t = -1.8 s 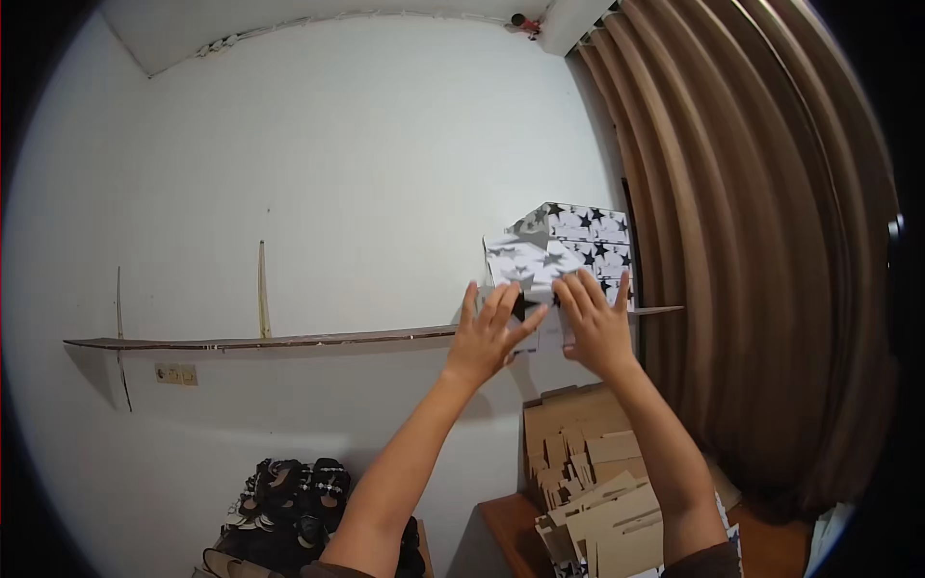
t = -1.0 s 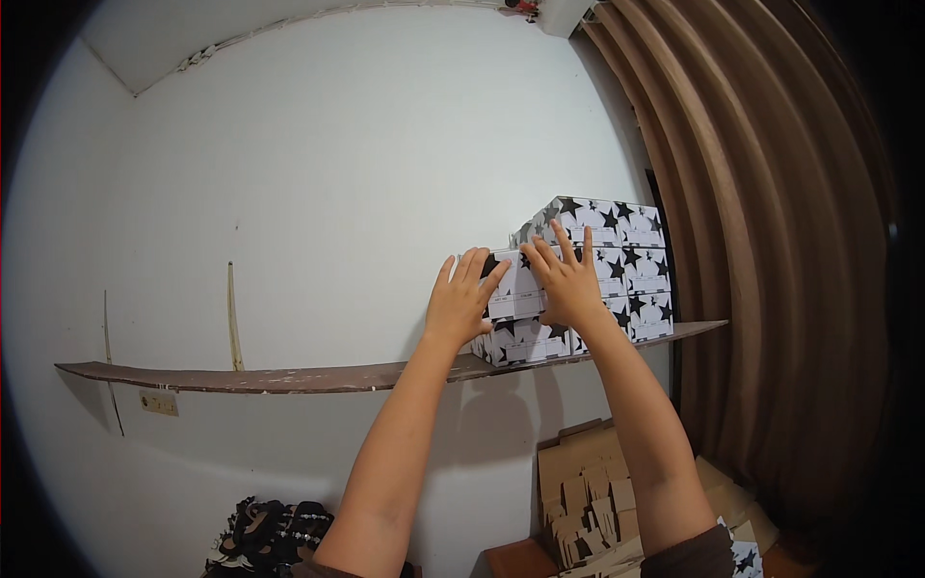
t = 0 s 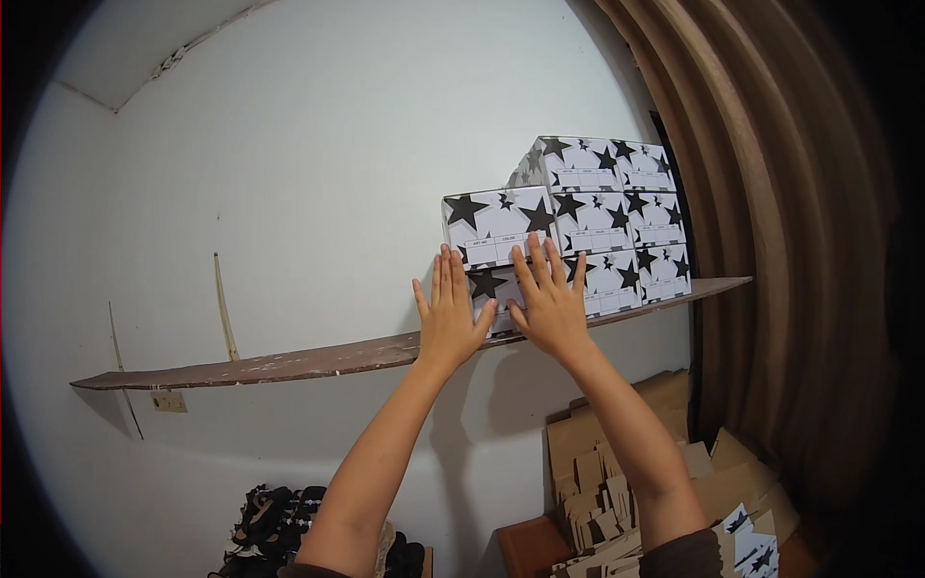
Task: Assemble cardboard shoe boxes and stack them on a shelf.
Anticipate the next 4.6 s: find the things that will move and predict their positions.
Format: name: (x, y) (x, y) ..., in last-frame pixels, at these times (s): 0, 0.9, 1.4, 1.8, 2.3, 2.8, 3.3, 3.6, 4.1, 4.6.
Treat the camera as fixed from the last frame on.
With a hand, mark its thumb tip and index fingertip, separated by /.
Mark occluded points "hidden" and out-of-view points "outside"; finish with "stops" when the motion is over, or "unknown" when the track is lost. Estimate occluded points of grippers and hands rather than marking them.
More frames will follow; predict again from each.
closed star-patterned shoe box: (497, 227) (516, 224) stops
left hand: (490, 301)/(450, 253) (492, 308)/(473, 275) (566, 475)/(564, 464) outside unknown
right hand: (514, 304)/(516, 248) (522, 315)/(531, 274) (575, 470)/(579, 450) outside unknown

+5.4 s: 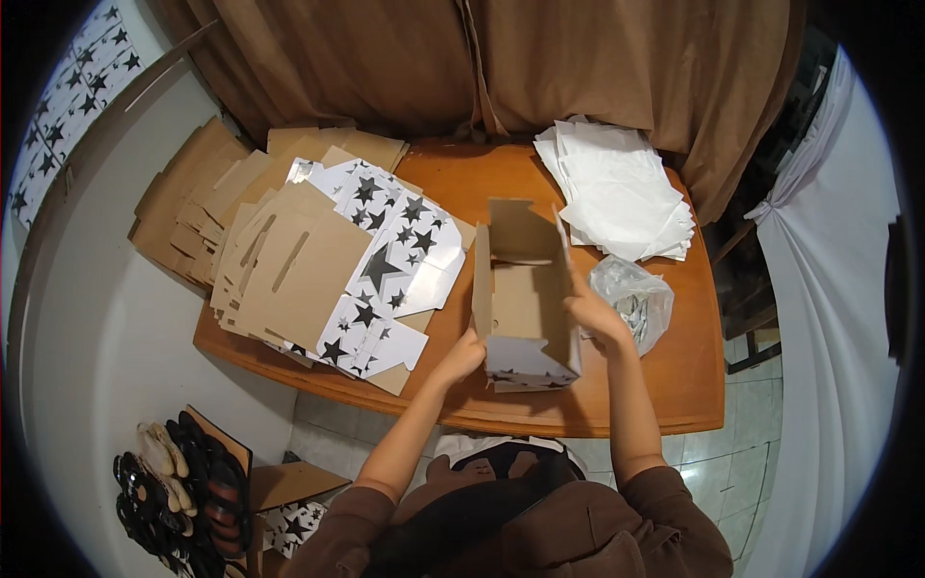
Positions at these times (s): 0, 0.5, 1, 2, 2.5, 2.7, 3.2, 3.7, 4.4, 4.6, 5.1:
left hand: (493, 333)/(494, 313) (510, 378)/(508, 332) (482, 360)/(468, 325) (491, 342)/(511, 312) (525, 371)/(531, 356) (511, 344)/(515, 336) (521, 349)/(515, 345) (521, 348)/(516, 346) (521, 305)/(518, 268) (517, 248)/(523, 210) (500, 273)/(524, 263)
right hand: (564, 301)/(561, 265) (541, 307)/(561, 272) (531, 315)/(549, 281) (531, 317)/(544, 281) (533, 313)/(551, 280) (542, 304)/(557, 278) (553, 309)/(560, 276) (554, 309)/(565, 277) (544, 307)/(553, 278) (528, 299)/(539, 270) (528, 295)/(538, 269)

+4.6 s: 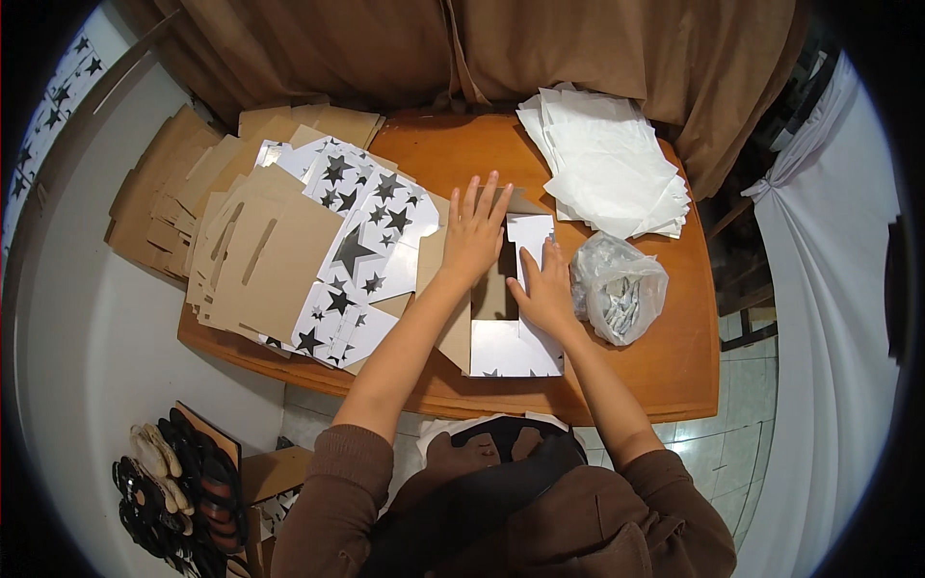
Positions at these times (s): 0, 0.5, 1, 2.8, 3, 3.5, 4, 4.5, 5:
foldable star-patterned cardboard shoe box: (506, 289) (503, 294) (506, 294) (496, 298) (496, 317) (503, 339) stops
left hand: (502, 227)/(508, 187) (485, 253)/(510, 241) (484, 263)/(508, 244) (439, 264)/(442, 248) (438, 294)/(429, 273) (437, 329)/(427, 304) (449, 327)/(442, 297) (460, 346)/(455, 318) (458, 352)/(454, 327)
right hand: (515, 280)/(526, 249) (515, 276)/(525, 247) (514, 277)/(525, 250) (521, 302)/(508, 259) (512, 310)/(502, 275) (524, 431)/(508, 386) (540, 348)/(555, 313) (539, 355)/(550, 315) (532, 367)/(539, 324)

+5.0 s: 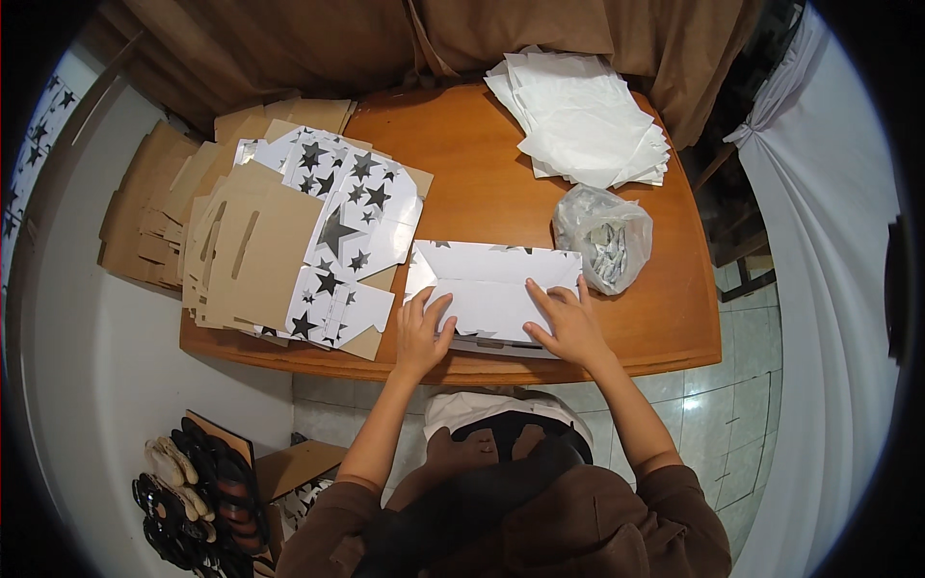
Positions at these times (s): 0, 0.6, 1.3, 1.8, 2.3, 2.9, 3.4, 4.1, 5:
foldable star-patterned cardboard shoe box: (494, 295) (492, 295) (492, 296) (486, 285) (474, 230) (472, 236) (477, 230) (461, 220) (449, 229)
left hand: (454, 319)/(448, 294) (466, 333)/(451, 294) (459, 324)/(445, 289) (420, 266)/(399, 256) (402, 236)/(376, 227) (425, 283)/(388, 264) (425, 269)/(388, 247) (486, 288)/(453, 250) (385, 219)/(384, 216)
right hand: (528, 325)/(530, 281) (523, 340)/(534, 283) (537, 318)/(550, 284) (557, 272)/(565, 254) (565, 243)/(568, 217) (546, 296)/(562, 266) (557, 227)/(555, 214) (474, 289)/(467, 269) (537, 284)/(535, 278)

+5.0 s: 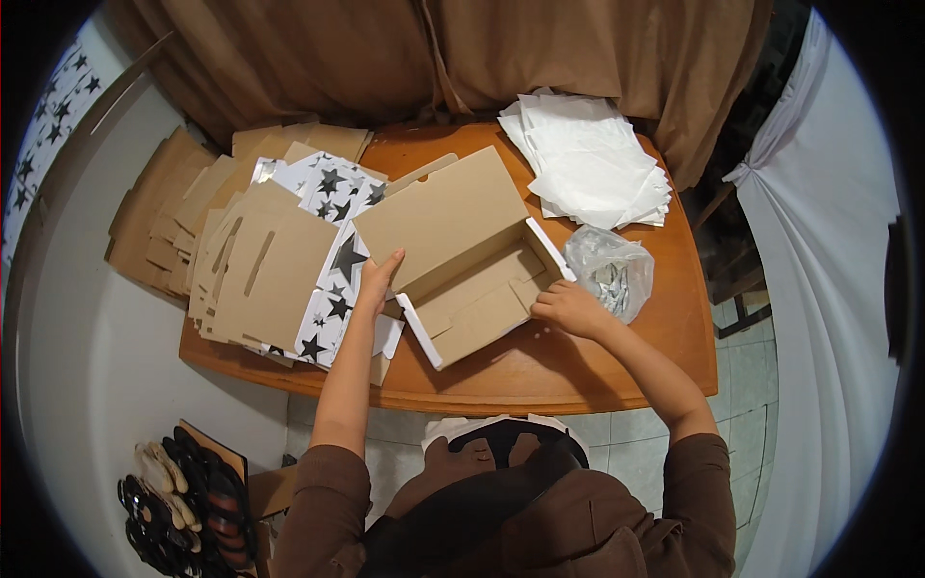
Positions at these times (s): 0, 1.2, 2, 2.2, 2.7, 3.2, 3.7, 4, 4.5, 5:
foldable star-patterned cardboard shoe box: (462, 263) (473, 280) (470, 284) (470, 285) (465, 272) stops
left hand: (401, 249)/(399, 246) (411, 306)/(403, 287) (412, 302)/(403, 284) (413, 302)/(404, 283) (410, 349)/(401, 341) (392, 348)/(394, 335) (407, 364)/(416, 348) (413, 367)/(418, 352) (410, 364)/(413, 353) (409, 362)/(406, 360)

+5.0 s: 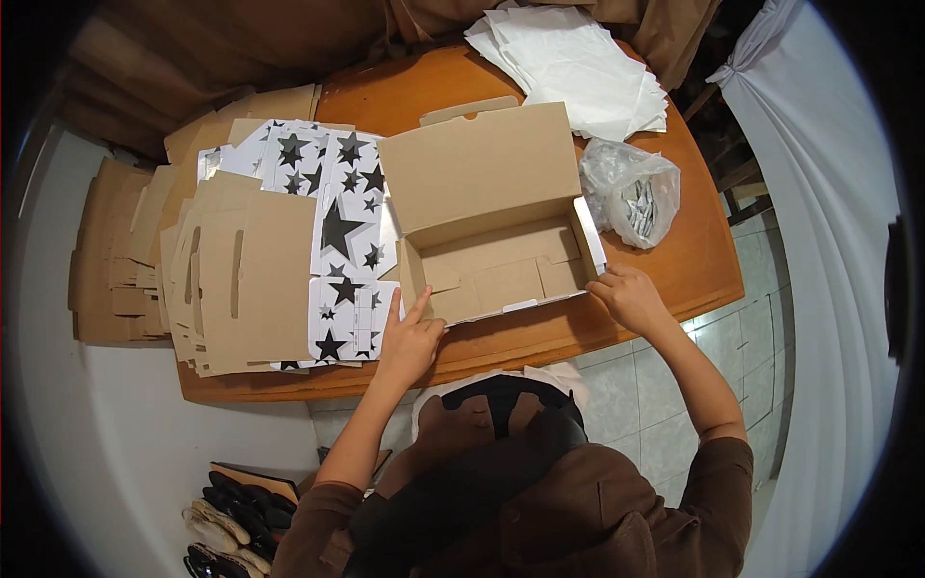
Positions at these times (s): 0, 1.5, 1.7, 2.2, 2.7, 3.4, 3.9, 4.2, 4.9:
foldable star-patterned cardboard shoe box: (491, 221) (489, 210) (488, 207) (492, 202) (521, 195) stops
white tissue paper sheet: (572, 72) (572, 72) (572, 72) (572, 72) (572, 72) (588, 79) (539, 107) (509, 143) (499, 244)
left hand: (441, 330)/(437, 329) (421, 285)/(414, 317) (420, 234)/(402, 261) (404, 222)/(395, 238) (571, 162)/(577, 138) (598, 135)/(603, 120) (475, 64)/(471, 74) (401, 100)/(402, 115) (493, 252)/(473, 203)
right hand: (603, 296)/(595, 287) (589, 253)/(605, 259) (576, 221)/(600, 233) (568, 203)/(583, 212) (622, 139)/(625, 134) (639, 143)/(633, 132) (663, 78)/(656, 76) (637, 64)/(631, 67) (512, 238)/(492, 199)

